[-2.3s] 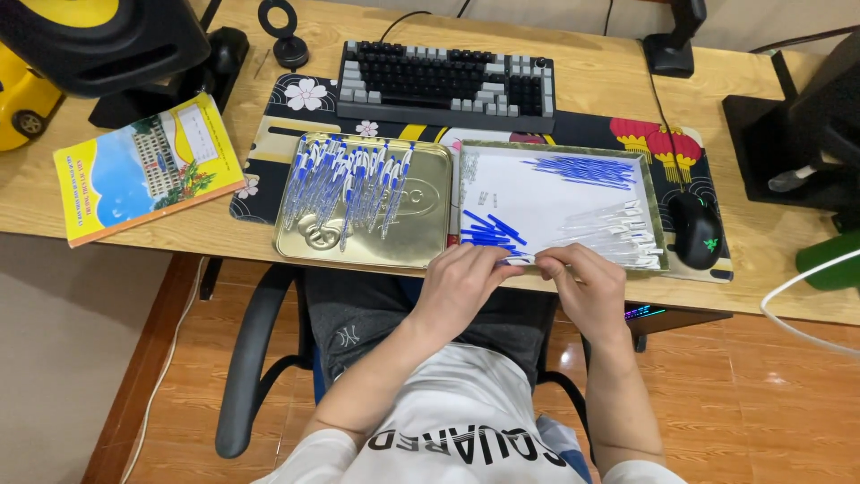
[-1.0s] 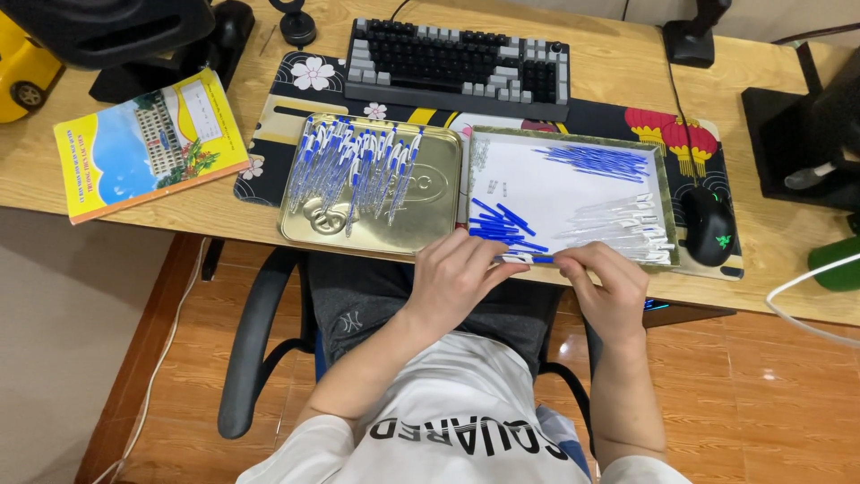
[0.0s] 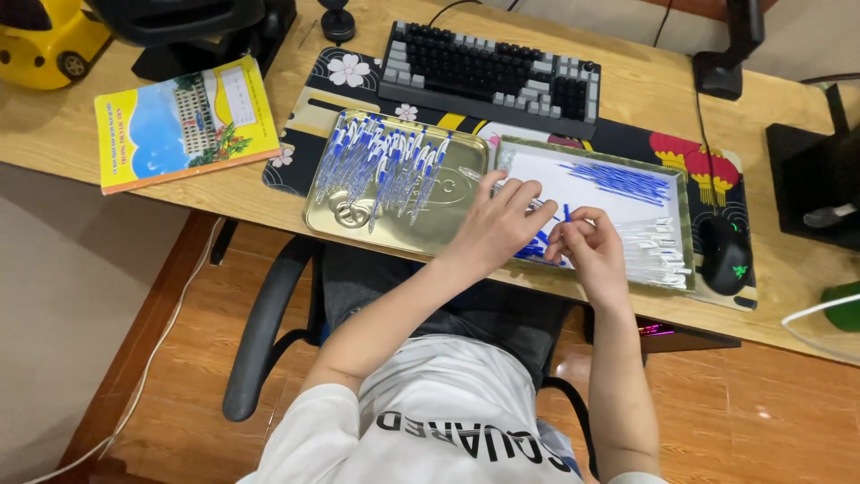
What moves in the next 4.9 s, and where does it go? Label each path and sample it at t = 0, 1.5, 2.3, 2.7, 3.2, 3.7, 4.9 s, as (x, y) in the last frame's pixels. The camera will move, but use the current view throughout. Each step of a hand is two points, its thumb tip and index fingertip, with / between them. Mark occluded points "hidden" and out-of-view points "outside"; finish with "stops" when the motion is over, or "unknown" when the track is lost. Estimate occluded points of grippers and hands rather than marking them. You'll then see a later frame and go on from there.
clear pen with white clip and blue top: (517, 199) (536, 236) (509, 246) (506, 246) (529, 258) (439, 167) (440, 176)
blue pen plunger: (566, 215) (564, 239) hidden hidden hidden hidden hidden
left hand: (544, 199)/(548, 206) (553, 237)/(557, 229) (549, 256)/(559, 244) (547, 260)/(561, 248) (566, 275)/(575, 261) (477, 171)/(461, 173) (472, 192)/(472, 167)
right hand: (569, 226)/(572, 217) (568, 241)/(559, 235) (639, 264)/(654, 204) (631, 274)/(658, 204) (579, 283)/(603, 210) (606, 215)/(605, 196) (510, 225)/(502, 201)

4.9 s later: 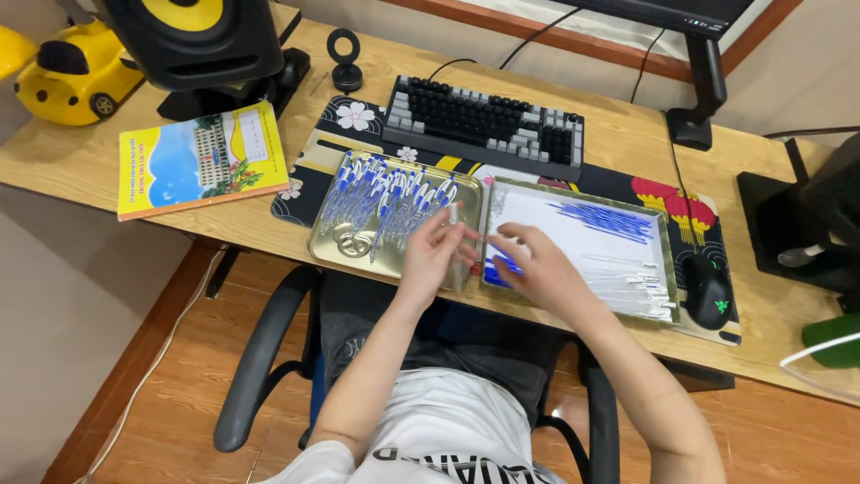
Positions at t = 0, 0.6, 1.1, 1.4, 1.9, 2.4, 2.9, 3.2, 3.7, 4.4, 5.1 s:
clear pen barrel with white clip: (454, 242) (465, 257) (474, 269) (478, 270) (488, 272) (486, 272) (482, 270) (481, 267) (478, 268) (477, 267) (483, 271)
thin blue ink refill: hidden hidden hidden hidden hidden hidden (559, 243) (562, 215) (532, 240) hidden hidden
left hand: (461, 227)/(462, 204) (483, 259)/(487, 240) (495, 271)/(493, 261) (498, 270)/(499, 259) (505, 273)/(508, 264) (507, 272)/(507, 264) (501, 271)/(503, 262) (500, 268)/(502, 255) (499, 270)/(498, 254) (497, 268)/(498, 256) (505, 272)/(504, 259)
right hand: (497, 258)/(489, 235) (524, 234)/(521, 216) (503, 265)/(498, 257) (513, 257)/(501, 244) (593, 226)/(592, 227) (594, 222)/(599, 213) (569, 224)/(568, 211) (527, 245)/(523, 239) (499, 263)/(495, 254) (518, 259)/(511, 249) (527, 247)/(530, 235)

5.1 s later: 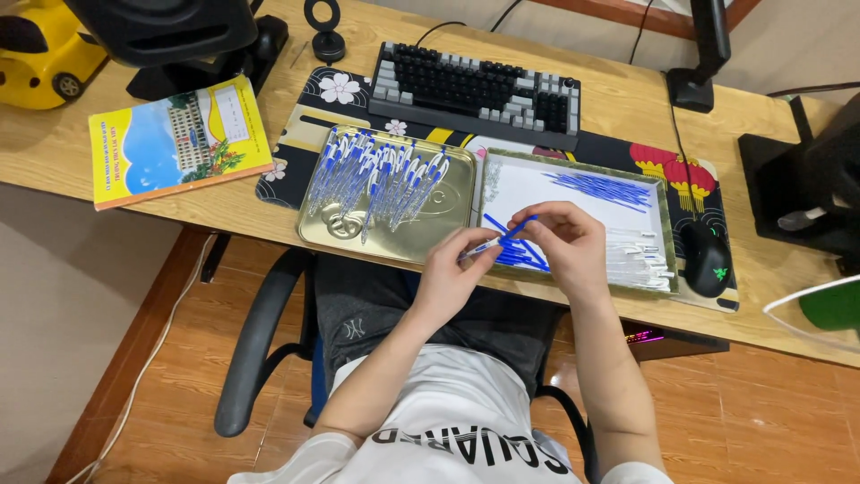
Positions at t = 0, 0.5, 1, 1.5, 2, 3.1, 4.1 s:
clear pen barrel with white clip: (480, 249) (478, 247) (495, 265) (464, 234) (451, 233) hidden hidden
blue pen plunger: (517, 229) (504, 235) (484, 229) (465, 223) (451, 218) hidden hidden
left hand: (502, 250)/(501, 235) (491, 246)/(493, 233) (512, 267)/(525, 246) (463, 237)/(472, 203) (446, 231)/(444, 195) (480, 274)/(499, 260) (498, 223)/(498, 185)
right hand: (525, 222)/(528, 209) (508, 235)/(510, 222) (544, 274)/(538, 193) (693, 237)/(712, 224) (696, 238)/(721, 221) (696, 235)/(721, 224) (693, 241)/(720, 233)

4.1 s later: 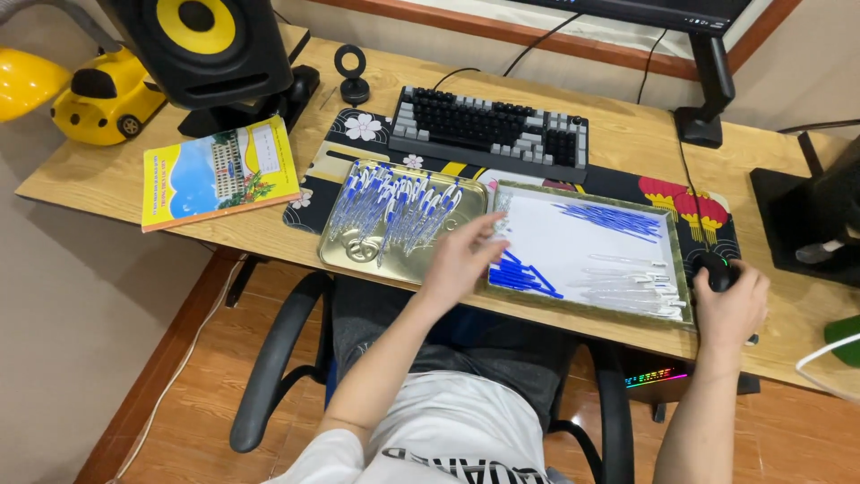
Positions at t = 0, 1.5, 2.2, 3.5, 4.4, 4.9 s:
clear pen barrel with white clip: hidden hidden hidden (457, 295) (467, 316) (468, 313)
left hand: (506, 248)/(506, 213) (486, 262)/(491, 251) (464, 254)/(478, 242) (460, 286)/(481, 296) (472, 301)/(487, 306) (472, 300)/(486, 308)
right hand: (706, 273)/(733, 265) (613, 235)/(617, 229) (476, 282)/(473, 276) (529, 212)/(526, 202) (616, 222)/(614, 210) (525, 220)/(516, 211)

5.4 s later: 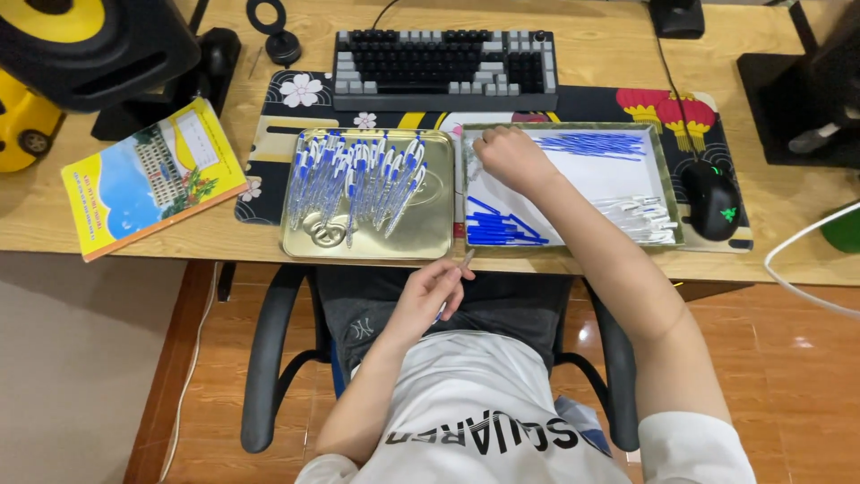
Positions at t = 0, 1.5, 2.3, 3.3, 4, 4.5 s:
clear pen barrel with white clip: (453, 285) (468, 184) (469, 175) (500, 182) (462, 195) (488, 238)
left hand: (455, 271)/(470, 275) (479, 188)/(482, 182) (484, 174)/(481, 176) (512, 179)/(513, 175) (487, 179)/(496, 172) (504, 233)/(508, 216)
right hand: (488, 155)/(487, 154) (500, 159)/(494, 151) (496, 169)/(486, 166) (539, 160)/(542, 154) (536, 179)/(539, 175) (533, 185)/(537, 179)

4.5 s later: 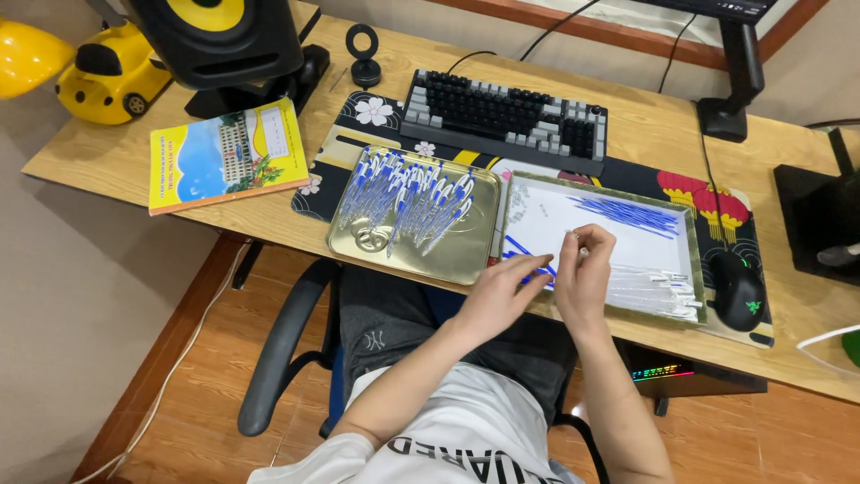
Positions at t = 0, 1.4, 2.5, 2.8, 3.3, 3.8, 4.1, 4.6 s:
clear pen barrel with white clip: (528, 276) (522, 276) (519, 269) (502, 262) (505, 269) (515, 275) (498, 272) (508, 277)
thin blue ink refill: hidden hidden hidden (625, 226) (569, 261) (551, 264) hidden hidden
black computer mouse with green logo: (738, 290) (738, 290) (738, 290) (738, 290) (738, 290) (738, 290) (746, 275) (741, 270)
left hand: (544, 274)/(551, 260) (537, 281)/(539, 264) (531, 272)/(540, 255) (522, 261)/(523, 256) (522, 269)/(527, 256) (528, 279)/(534, 267) (518, 271)/(527, 254) (526, 278)/(535, 266)
right hand: (577, 238)/(581, 233) (583, 271)/(578, 250) (644, 226)/(644, 226) (622, 237)/(614, 234) (612, 268)/(598, 259) (616, 247)/(606, 214) (734, 263)/(775, 246) (730, 262)/(747, 244)

